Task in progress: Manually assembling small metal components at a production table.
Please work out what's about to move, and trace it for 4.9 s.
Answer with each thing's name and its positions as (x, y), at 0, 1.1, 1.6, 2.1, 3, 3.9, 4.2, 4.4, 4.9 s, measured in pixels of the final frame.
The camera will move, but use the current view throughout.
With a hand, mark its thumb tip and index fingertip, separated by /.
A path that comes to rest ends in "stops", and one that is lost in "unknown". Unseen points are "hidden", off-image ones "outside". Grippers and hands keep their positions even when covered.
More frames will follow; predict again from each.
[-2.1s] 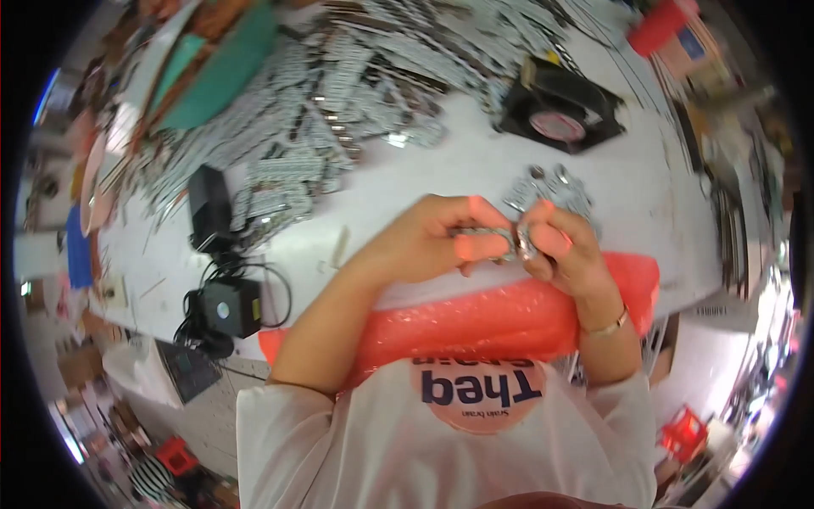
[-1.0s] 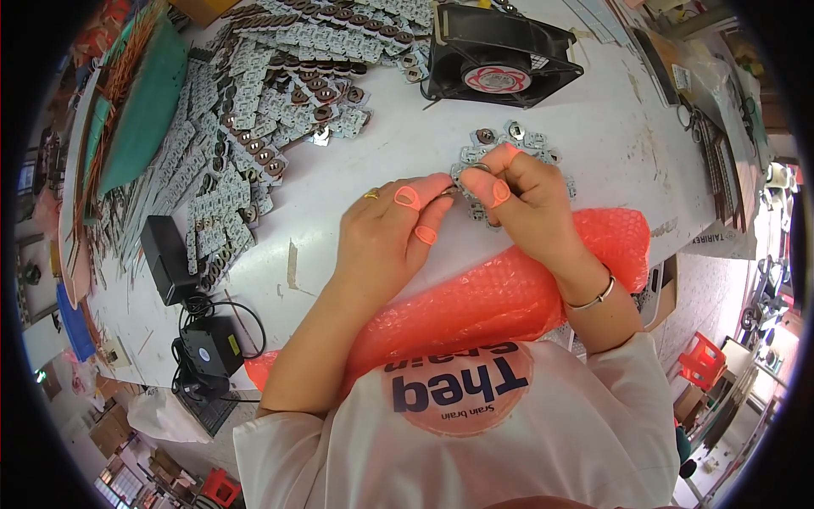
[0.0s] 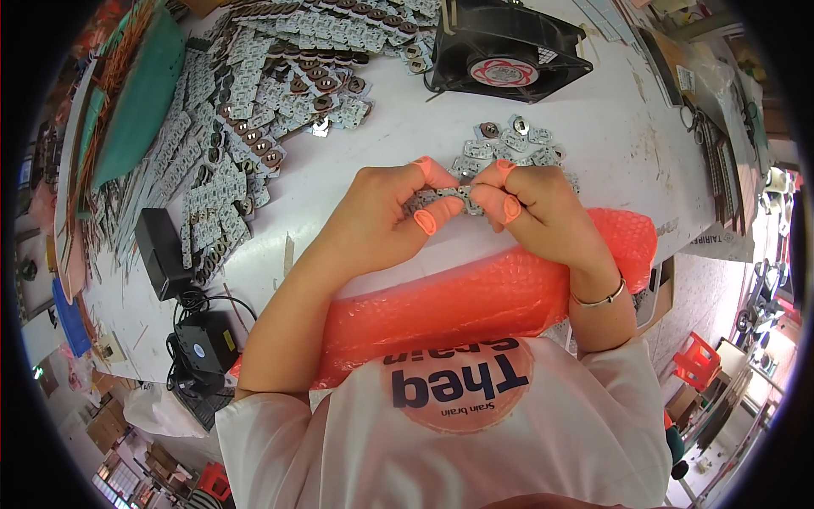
grey strip of metal snap plates: (439, 197) (459, 177) (425, 176) (436, 177) (448, 177) (465, 181) (440, 177) (453, 172) (442, 172)
small round metal snap piece: (471, 193) (480, 162) (484, 164) hidden hidden hidden hidden hidden hidden
left hand: (451, 208)/(446, 195) (446, 189)/(449, 171) (433, 180)/(434, 155) (444, 185)/(437, 160) (447, 189)/(452, 168) (458, 191)/(463, 169) (449, 182)/(456, 157) (456, 185)/(461, 161) (452, 185)/(451, 161)
right hand: (479, 195)/(482, 201) (485, 167)/(483, 176) (499, 168)/(494, 172) (489, 176)/(485, 178) (491, 166)/(490, 181) (498, 163)/(499, 181) (495, 168)/(495, 179) (492, 176)/(490, 186) (481, 186)/(480, 187)

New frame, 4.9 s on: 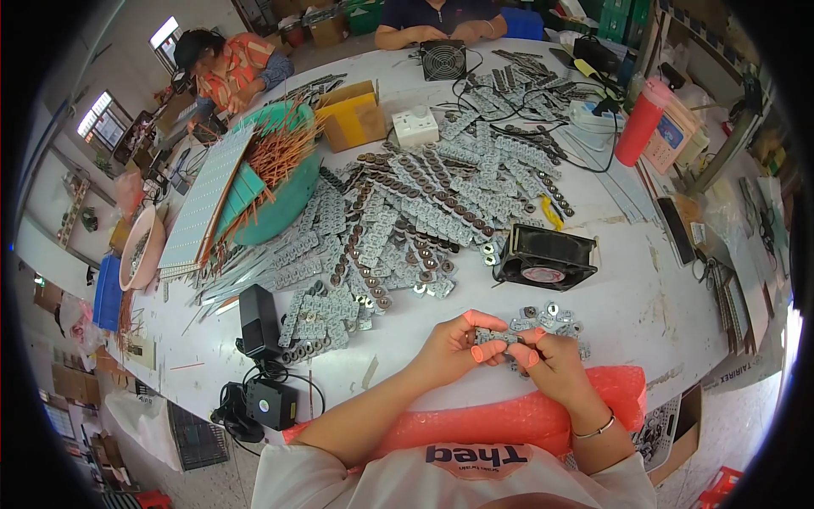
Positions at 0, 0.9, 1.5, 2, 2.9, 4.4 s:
grey strip of metal snap plates: (493, 337) (505, 340) (506, 343) (498, 334) (505, 349) (509, 343)
right hand: (518, 350)/(518, 351) (521, 339)/(522, 347) (524, 335)/(523, 345) (527, 342)/(525, 342) (520, 348)/(518, 355) (520, 343)/(520, 351)

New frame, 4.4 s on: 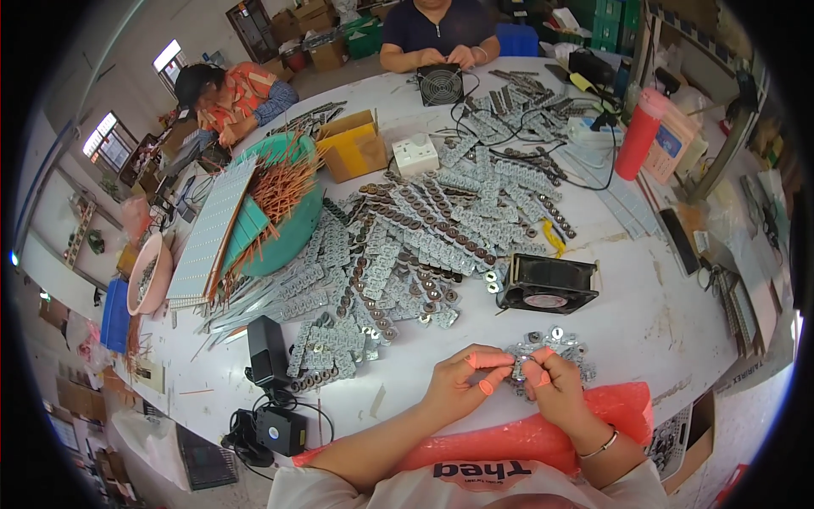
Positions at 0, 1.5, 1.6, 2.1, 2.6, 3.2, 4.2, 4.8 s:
small round metal snap piece: hidden (525, 355) (526, 354) (523, 361) hidden hidden (496, 417) (504, 389)
left hand: (505, 372)/(506, 360) (499, 363)/(500, 348) (499, 364)/(500, 347) (503, 364)/(506, 346) (502, 373)/(509, 359) (511, 382)/(506, 361) (454, 332)/(467, 310) (435, 368)/(453, 357)
right hand: (525, 367)/(525, 374) (528, 361)/(533, 367) (532, 360)/(534, 363) (530, 362)/(525, 368) (522, 369)/(523, 380) (530, 363)/(533, 377) (503, 422)/(508, 422) (509, 392)/(516, 397)

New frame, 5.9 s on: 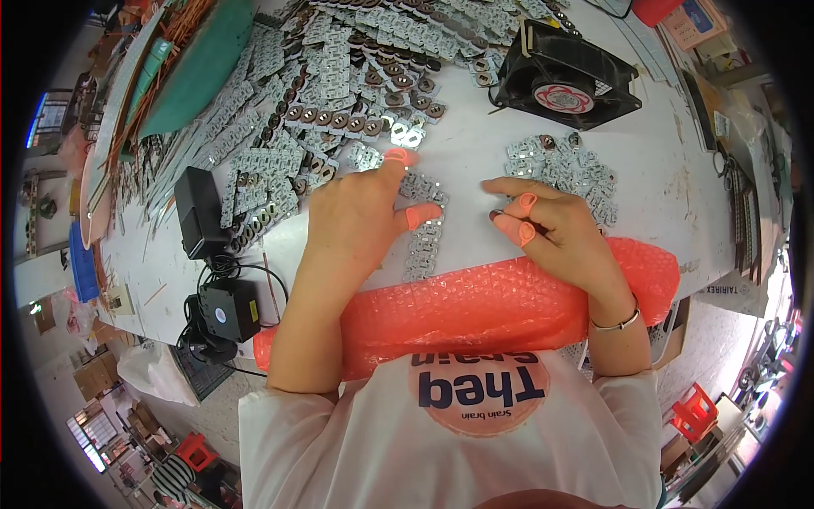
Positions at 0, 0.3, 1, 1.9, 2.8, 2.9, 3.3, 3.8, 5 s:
small round metal snap piece: (496, 216) (504, 204) (543, 171) (518, 209) (535, 182) (542, 180) (534, 173) (533, 199) (547, 180)
long grey strip of metal snap plates: (422, 244) (425, 231) (498, 250) (479, 214) (507, 198) (500, 194) (513, 192) (480, 206) (491, 191)
grey strip of metal snap plates: (404, 179) (412, 178) (419, 270) stops
left hand: (426, 211)/(401, 166) (418, 197)/(414, 166) (505, 246)/(522, 254) (485, 220)/(482, 207) (489, 205)/(499, 189) (494, 202)/(502, 182) (502, 204)/(511, 180) (488, 217)/(490, 192) (498, 200)/(501, 178)
right hand: (505, 225)/(510, 222) (513, 214)/(516, 215) (561, 162)/(536, 186) (522, 217)/(533, 222) (533, 191)/(536, 204) (537, 186)/(537, 203) (540, 180)/(544, 194) (544, 203)/(547, 212) (544, 186)/(546, 202)

